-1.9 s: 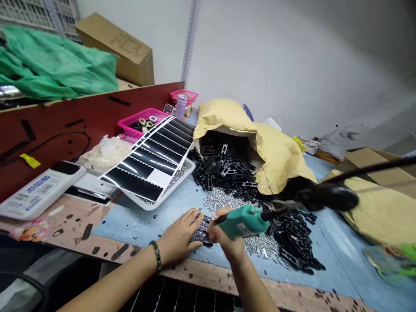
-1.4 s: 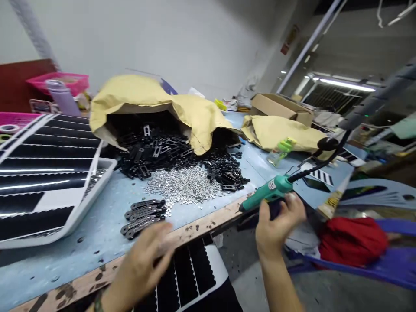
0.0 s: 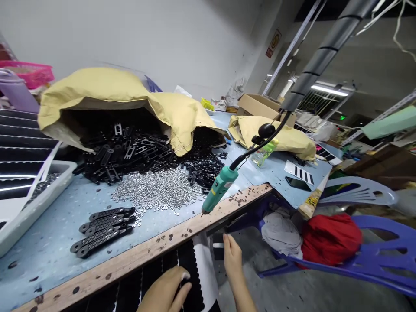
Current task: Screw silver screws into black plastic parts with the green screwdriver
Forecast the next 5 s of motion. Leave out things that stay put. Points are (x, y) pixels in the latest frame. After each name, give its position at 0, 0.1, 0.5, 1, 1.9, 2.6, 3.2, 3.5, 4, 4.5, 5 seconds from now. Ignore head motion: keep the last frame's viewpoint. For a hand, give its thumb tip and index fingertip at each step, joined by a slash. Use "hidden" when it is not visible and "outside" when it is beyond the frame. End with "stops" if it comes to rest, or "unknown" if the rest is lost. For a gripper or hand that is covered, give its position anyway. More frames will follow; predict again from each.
bunch of black plastic arms: (104, 231) (104, 231) (104, 231) (104, 231) (100, 230) (91, 236) (94, 236) (82, 230) (93, 233) (97, 230) (84, 230)
strip of black adhesive pads: (218, 246) (210, 250) (101, 269) (46, 310) (76, 285) (60, 285) (63, 279) (27, 282) (70, 272) (75, 260) (32, 266)
sheet of black adhesive pads: (172, 276) (162, 282) (145, 310) (145, 310) (145, 310) (145, 310) (145, 310) hidden hidden hidden hidden
left hand: (191, 282)/(193, 284) (189, 270)/(195, 291) (102, 265)/(131, 254) (42, 302)/(75, 261) (43, 304)/(91, 250) (28, 311)/(75, 252) (49, 288)/(82, 243) (45, 266)/(65, 233) (66, 270)/(91, 235) (73, 258)/(95, 227) (48, 253)/(69, 224)
right hand: (225, 235)/(223, 247) (214, 242)/(214, 250) (122, 305)/(127, 264) (108, 236)/(115, 244) (102, 236)/(112, 243) (91, 233)/(93, 237) (99, 234)/(102, 224) (84, 244)/(77, 249) (101, 222)/(109, 224) (111, 224)/(117, 219) (97, 217)/(97, 220)

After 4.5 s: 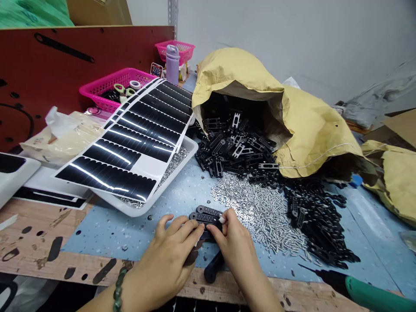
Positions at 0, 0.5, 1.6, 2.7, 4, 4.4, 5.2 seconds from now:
bunch of black plastic arms: (208, 229) (206, 229) (204, 229) (210, 227) (217, 239) (215, 237) (209, 239)
strip of black adhesive pads: (192, 254) (171, 243) (183, 256) (189, 242) hidden hidden hidden
left hand: (188, 248)/(209, 228) (178, 233)/(196, 213) (184, 244)/(204, 222) (193, 230)/(207, 211) (204, 264)/(215, 211) (205, 264)/(214, 212) (200, 254)/(215, 216)
right hand: (214, 225)/(221, 224) (219, 223)/(216, 224) (209, 212)/(208, 216) (216, 207)/(214, 212) (226, 249)/(226, 231) (227, 257)/(216, 249) (216, 246)/(215, 220)

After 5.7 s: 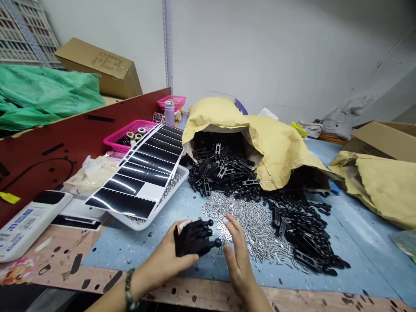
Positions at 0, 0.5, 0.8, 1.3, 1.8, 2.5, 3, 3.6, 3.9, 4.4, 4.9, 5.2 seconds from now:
bunch of black plastic arms: (195, 238) (190, 265) (186, 257) (189, 255) (193, 257) (189, 255) (189, 252) (186, 254) (188, 254) (187, 251) (193, 248) (193, 248)
strip of black adhesive pads: hidden (142, 248) hidden hidden hidden outside outside hidden hidden hidden hidden hidden
left hand: (193, 256)/(197, 225) (166, 243)/(170, 234) (170, 257)/(184, 226) (178, 239)/(187, 233) (190, 276)/(192, 229) (167, 304)/(192, 280) (176, 307)/(196, 276) (161, 301)/(170, 264) (171, 304)/(180, 272) (172, 296)/(182, 268) unknown
right hand: (223, 245)/(221, 221) (199, 226)/(202, 243) (200, 229)/(195, 224) (222, 238)/(223, 235) (220, 257)/(222, 256) (200, 264)/(196, 268) (202, 263)/(201, 267) (196, 262)/(197, 252) (188, 261)/(188, 264) (191, 264)/(190, 255) outside outside

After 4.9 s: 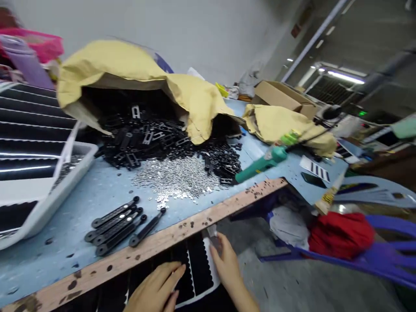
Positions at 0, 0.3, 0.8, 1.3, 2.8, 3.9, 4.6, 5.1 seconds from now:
bunch of black plastic arms: (120, 227) (120, 227) (120, 227) (120, 227) (114, 234) (101, 236) (105, 237) (77, 230)
sheet of black adhesive pads: (172, 276) (195, 275) (179, 283) (168, 292) hidden hidden hidden hidden
right hand: (212, 243)/(212, 234) (213, 246)/(215, 233) (211, 284)/(217, 265) (221, 271)/(216, 268) (121, 223)/(116, 233) (106, 223)/(106, 228) (114, 224)/(115, 225) (82, 240)/(74, 249)

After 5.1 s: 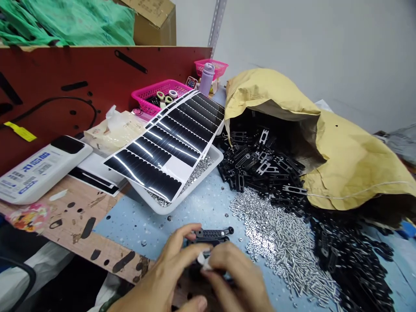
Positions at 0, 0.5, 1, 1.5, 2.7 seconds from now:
bunch of black plastic arms: (211, 247) (211, 247) (212, 255) (215, 257) outside
left hand: (184, 284)/(208, 239) (186, 251)/(195, 216) (185, 257)/(208, 238) (187, 256)/(212, 235) (198, 281)/(229, 284)
right hand: (212, 266)/(208, 275) (218, 276)/(213, 284) (217, 228)/(219, 234) (217, 227)/(219, 232) outside

